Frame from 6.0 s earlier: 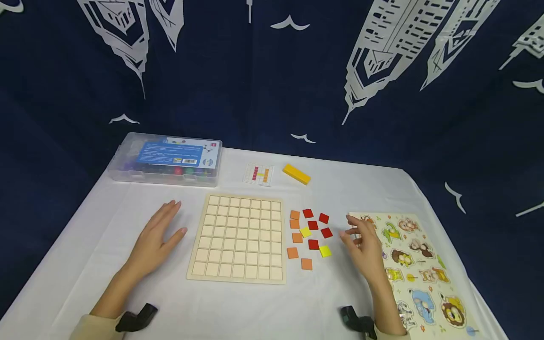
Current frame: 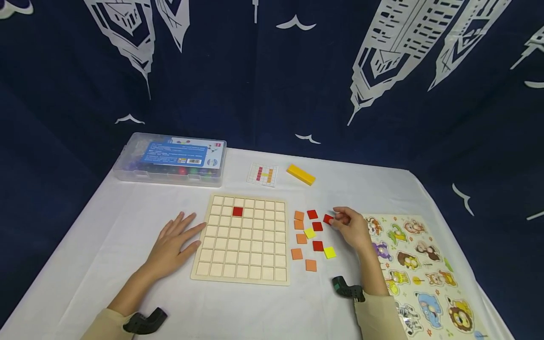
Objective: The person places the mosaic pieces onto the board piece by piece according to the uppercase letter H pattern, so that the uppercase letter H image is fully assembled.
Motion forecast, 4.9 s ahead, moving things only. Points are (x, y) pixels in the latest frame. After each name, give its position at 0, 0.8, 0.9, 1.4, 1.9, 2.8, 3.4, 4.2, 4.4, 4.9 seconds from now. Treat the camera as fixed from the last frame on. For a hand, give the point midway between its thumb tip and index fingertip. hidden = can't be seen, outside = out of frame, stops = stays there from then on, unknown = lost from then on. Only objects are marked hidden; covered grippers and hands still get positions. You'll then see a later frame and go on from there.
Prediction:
red square tile: (328, 219) (328, 219) (328, 219) (328, 219) (292, 207) (236, 221) stops
right hand: (338, 215) (337, 219) (337, 219) (336, 220) (299, 209) (243, 223) (266, 219) (332, 218) (332, 220) (329, 223)

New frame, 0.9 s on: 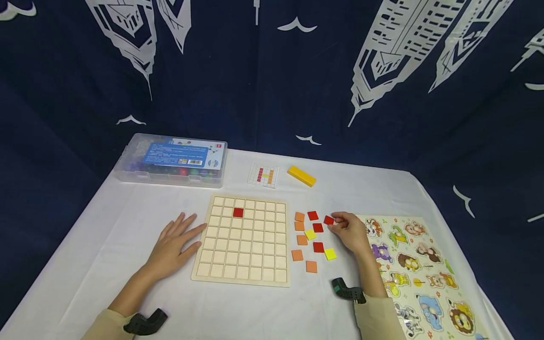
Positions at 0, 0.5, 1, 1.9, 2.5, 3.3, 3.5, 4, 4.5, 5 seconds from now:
red square tile: (329, 220) (328, 220) (293, 208) (237, 222) stops
right hand: (337, 220) (336, 221) (300, 210) (244, 224) (266, 220) (333, 219) (332, 221) (329, 224) (327, 227) (326, 228)

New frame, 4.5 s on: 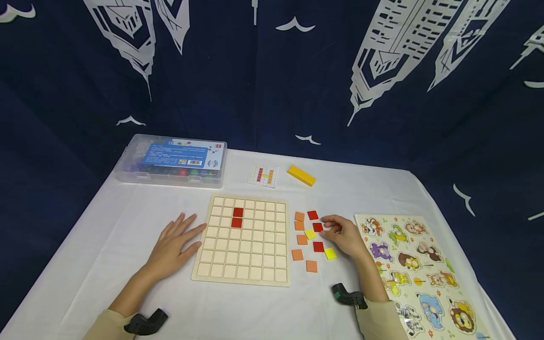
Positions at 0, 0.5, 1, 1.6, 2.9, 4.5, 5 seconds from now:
red square tile: (318, 227) (317, 227) (323, 221) (253, 217) (235, 233) stops
right hand: (327, 226) (326, 228) (329, 223) (264, 220) (269, 225) (327, 243) (326, 245)

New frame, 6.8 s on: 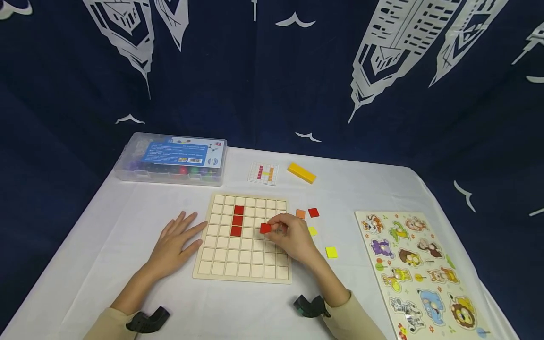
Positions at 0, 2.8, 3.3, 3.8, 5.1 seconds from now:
red square tile: (265, 228) (235, 243) stops
red square tile: (314, 212) (314, 212) (313, 213) (313, 213) (239, 251)
right hand: (274, 231) (323, 211) (321, 211) (322, 213) (248, 252)

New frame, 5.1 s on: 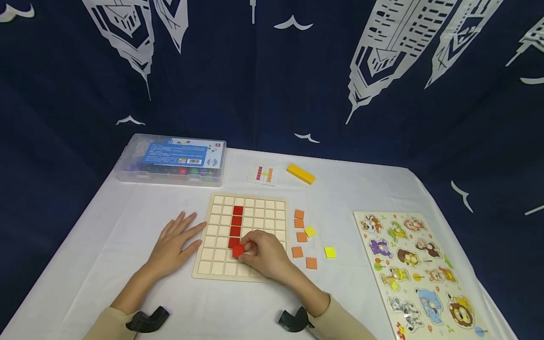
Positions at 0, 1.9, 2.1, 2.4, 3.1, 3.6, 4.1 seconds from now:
yellow square tile: (330, 252) (330, 252) (330, 252) (330, 251) (331, 251) (330, 249) (321, 233)
right hand: (247, 252) (339, 249) (339, 250) (338, 251) (337, 252) (337, 252) (328, 237)

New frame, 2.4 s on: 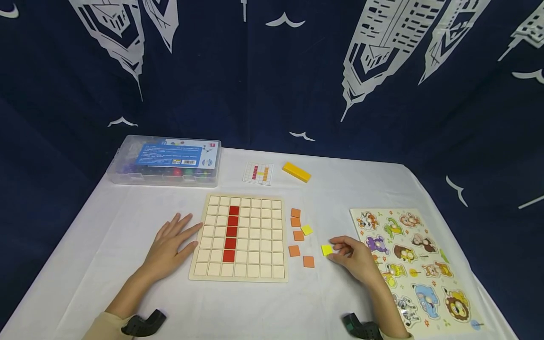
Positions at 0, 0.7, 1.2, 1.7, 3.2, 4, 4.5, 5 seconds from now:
yellow square tile: (327, 249) (328, 249) (327, 248) (318, 232) (243, 232) stops
right hand: (335, 249) (334, 250) (334, 250) (325, 236) (251, 234) (313, 221) (318, 225) (316, 228)

